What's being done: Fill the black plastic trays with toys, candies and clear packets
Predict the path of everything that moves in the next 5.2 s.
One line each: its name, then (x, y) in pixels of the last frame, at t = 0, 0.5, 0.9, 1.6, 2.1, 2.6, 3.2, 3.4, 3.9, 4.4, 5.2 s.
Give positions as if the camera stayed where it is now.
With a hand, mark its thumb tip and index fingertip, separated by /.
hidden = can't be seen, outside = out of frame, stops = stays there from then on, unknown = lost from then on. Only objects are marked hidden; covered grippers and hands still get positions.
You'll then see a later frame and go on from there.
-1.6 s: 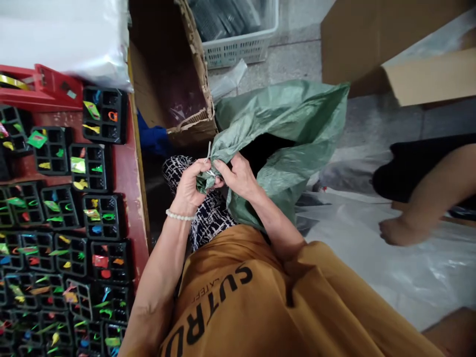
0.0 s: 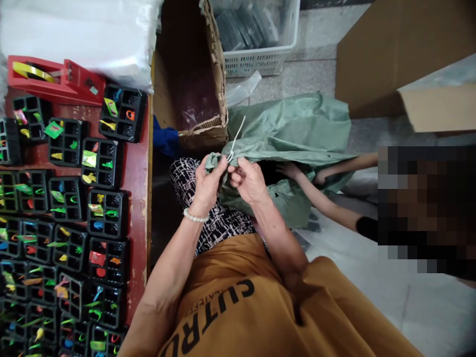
green woven sack: (283, 149) (277, 147) (280, 140) (279, 140) (276, 142) (276, 148) stops
white tie string: (230, 156) (231, 161) (248, 162) (239, 165) (237, 167) (236, 170) (235, 171) (235, 171) (244, 154) (229, 163) (230, 167)
left hand: (229, 156)/(224, 160) (228, 143)/(226, 161) (256, 168)/(240, 159) (241, 172)/(243, 171) (233, 178)/(239, 179) (235, 182)/(241, 181) (235, 177)/(242, 183) (237, 178)/(241, 186) (236, 185)/(244, 181) (233, 177)/(235, 176) (226, 180)/(227, 181)
right hand: (237, 155)/(232, 167) (235, 169)/(236, 160) (253, 156)/(250, 160) (247, 162)/(251, 160) (243, 170)/(239, 168) (245, 166)/(242, 168) (247, 174)/(241, 173) (245, 177)/(241, 178) (255, 157)/(253, 160) (238, 167)/(237, 170) (234, 171)/(232, 172)

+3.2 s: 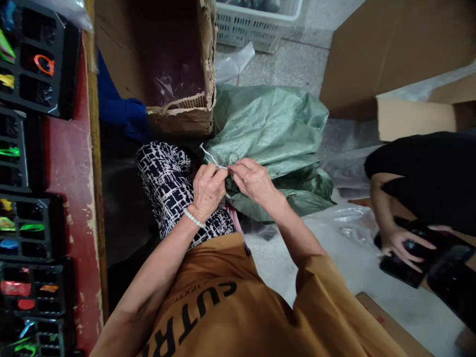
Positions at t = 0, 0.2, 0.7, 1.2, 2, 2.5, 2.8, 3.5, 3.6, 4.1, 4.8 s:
white tie string: (219, 166) (219, 165) (231, 144) (213, 155) (214, 161) (219, 169) (209, 164) (219, 163) (220, 162) (214, 171) (212, 175)
left hand: (219, 173)/(226, 180) (221, 175)/(225, 184) (219, 183)/(230, 179) (217, 173)/(219, 171) (208, 176)/(209, 177) (214, 184)/(218, 186) (213, 178)/(221, 164) (216, 180)/(222, 178) (217, 181)/(221, 172) (211, 171)/(214, 171) (203, 174)/(205, 177)
right hand: (233, 171)/(226, 168) (230, 173)/(226, 173) (243, 150)/(240, 153) (224, 162)/(222, 165) (219, 166)/(216, 167) (246, 151)/(245, 152) (223, 168)/(221, 170) (226, 167)/(226, 168) (226, 166)/(227, 168) (220, 170)/(218, 173) (218, 175)/(218, 178)

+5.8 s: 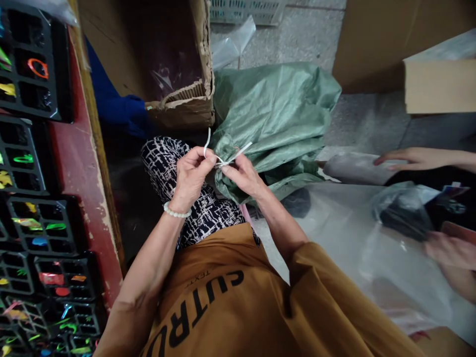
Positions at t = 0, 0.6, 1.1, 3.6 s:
green woven sack: (271, 127) (271, 122) (269, 121) (282, 134)
white tie string: (223, 162) (221, 157) (229, 162) outside
left hand: (214, 157)/(211, 160) (163, 102)/(155, 97) (227, 162)/(226, 158) (228, 84)/outside
right hand: (218, 168)/(219, 162) (238, 159)/(239, 162) (226, 174)/(230, 150) (229, 175)/(222, 173)

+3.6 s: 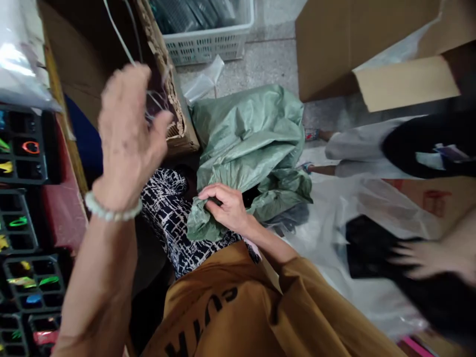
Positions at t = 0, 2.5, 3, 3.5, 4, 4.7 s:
green woven sack: (249, 157) (235, 158) (245, 149) (241, 151) (246, 155) (249, 148)
left hand: (188, 131)/(164, 78) (201, 165)/(199, 166) unknown
right hand: (210, 199)/(202, 199) (197, 263)/(202, 257) (230, 173)/(227, 166) (230, 142)/(225, 129) (259, 88)/(253, 97) (234, 149)/(236, 130)

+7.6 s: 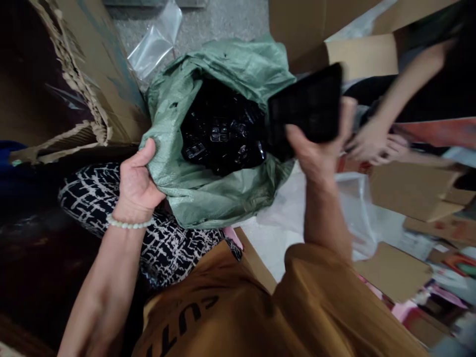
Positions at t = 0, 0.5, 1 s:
stack of black plastic trays: (305, 109) (330, 203) hidden
right hand: (271, 117)/(297, 88) (326, 203)/(345, 196) unknown

